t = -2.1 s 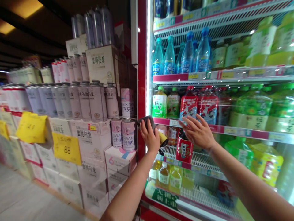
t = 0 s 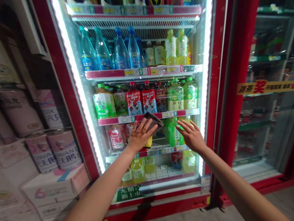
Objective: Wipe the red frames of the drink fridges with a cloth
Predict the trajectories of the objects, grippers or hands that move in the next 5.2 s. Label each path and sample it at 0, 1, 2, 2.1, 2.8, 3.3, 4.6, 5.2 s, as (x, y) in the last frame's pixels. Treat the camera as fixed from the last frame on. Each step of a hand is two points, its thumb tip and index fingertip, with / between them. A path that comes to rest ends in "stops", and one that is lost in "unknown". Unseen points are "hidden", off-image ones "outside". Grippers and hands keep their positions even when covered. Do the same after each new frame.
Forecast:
gray and yellow cloth: (151, 126) (178, 141) (196, 128) (197, 129) (207, 118) (196, 120) (150, 133) (117, 141)
left hand: (149, 132)/(158, 126) (175, 145)/(187, 144) (197, 136)/(207, 130) (198, 135)/(208, 130) (208, 128)/(218, 120) (198, 132)/(205, 123) (154, 139)/(155, 129) (125, 143)/(117, 135)
right hand: (183, 133)/(175, 128) (202, 138)/(192, 128) (216, 139)/(210, 124) (217, 139)/(211, 124) (230, 139)/(224, 126) (222, 142)/(219, 131) (183, 140)/(178, 132) (153, 135)/(142, 125)

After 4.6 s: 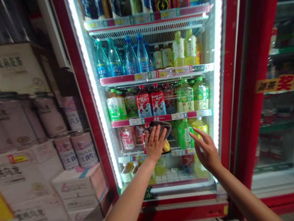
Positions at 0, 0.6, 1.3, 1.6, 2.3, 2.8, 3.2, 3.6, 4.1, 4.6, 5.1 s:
gray and yellow cloth: (160, 134) (129, 141) (137, 146) (113, 150) (109, 160) (115, 167) (119, 179) (127, 171) (133, 163) (146, 155) (151, 145)
left hand: (164, 140)/(165, 131) (136, 144)/(130, 136) (142, 151)/(141, 142) (118, 150)/(110, 142) (115, 157)/(106, 150) (119, 166)/(109, 161) (121, 174)/(111, 169) (131, 174)/(129, 164) (138, 167)/(138, 157) (152, 160)/(151, 150) (143, 165)/(141, 148)
right hand: (196, 142)/(189, 133) (164, 136)/(153, 127) (160, 141)/(152, 133) (160, 142)/(153, 133) (161, 142)/(154, 134) (161, 142)/(154, 133) (161, 142)/(154, 134) (160, 142)/(154, 133) (160, 139)/(153, 131) (162, 138)/(153, 131) (151, 160)/(147, 151)

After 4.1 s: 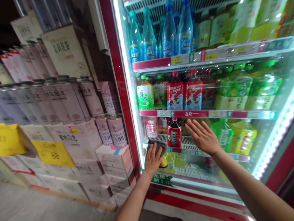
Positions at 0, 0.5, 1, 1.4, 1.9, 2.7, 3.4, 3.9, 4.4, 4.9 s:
gray and yellow cloth: (157, 150) (172, 147) (180, 138) (202, 148) (205, 155) (249, 157) (289, 157) (291, 156) (282, 163) (258, 157)
left hand: (162, 154)/(163, 146) (177, 152)/(179, 144) (172, 157)/(169, 139) (187, 162)/(181, 149) (189, 158)/(188, 149) (208, 166)/(214, 154) (213, 166)/(225, 159) (214, 166)/(227, 159) (214, 167)/(224, 158) unknown
right hand: (191, 135)/(186, 125) (195, 134)/(188, 125) (178, 153)/(175, 144) (197, 157)/(198, 152) (204, 163)/(201, 158) (238, 163)/(247, 158) (266, 160)/(289, 153) (269, 161)/(290, 152) (256, 164)/(277, 160) (238, 161)/(253, 155)

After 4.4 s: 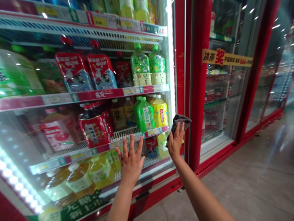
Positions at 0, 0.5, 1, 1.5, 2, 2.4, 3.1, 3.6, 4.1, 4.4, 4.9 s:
gray and yellow cloth: (180, 126) (168, 127) (165, 128) (147, 142) (129, 152) (96, 170) (57, 153) (14, 147) (5, 165) (22, 205) (28, 211)
right hand: (171, 135)/(177, 124) (159, 137)/(163, 126) (158, 139)/(159, 129) (146, 152)/(139, 147) (130, 162)/(117, 161) (101, 182)/(80, 186) (58, 169)/(27, 172) (4, 168)/outside outside outside outside

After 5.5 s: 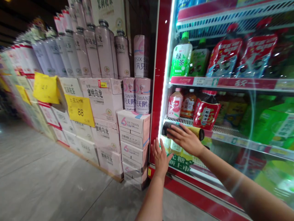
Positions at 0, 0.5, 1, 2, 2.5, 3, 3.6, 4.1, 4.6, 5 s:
gray and yellow cloth: (179, 131) (197, 143) (227, 145) outside outside outside outside outside outside (265, 192)
left hand: (171, 153)/(160, 140) (176, 146)/(173, 135) (192, 145)/(190, 133) (232, 153)/(243, 142) (241, 161)/(257, 152) (245, 166)/(265, 159) (242, 170)/(260, 163) (237, 171)/(256, 165) (219, 172)/(238, 171) (210, 172)/(224, 166)
right hand: (174, 141)/(167, 136) (193, 152)/(184, 144) (223, 153)/(214, 143) (286, 169)/(286, 154) outside outside outside (293, 180)/outside outside/(280, 218) (265, 202)/(247, 189)

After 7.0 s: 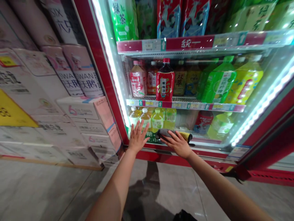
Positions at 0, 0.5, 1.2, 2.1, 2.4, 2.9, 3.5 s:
gray and yellow cloth: (172, 136) (172, 112) (159, 107) (125, 97) (127, 117) (134, 139) (144, 148)
right hand: (170, 144)/(161, 140) (167, 122)/(161, 113) (156, 118)/(147, 110) (119, 107)/(107, 101) (121, 126)/(112, 122) (130, 147)/(122, 145) (140, 156)/(133, 154)

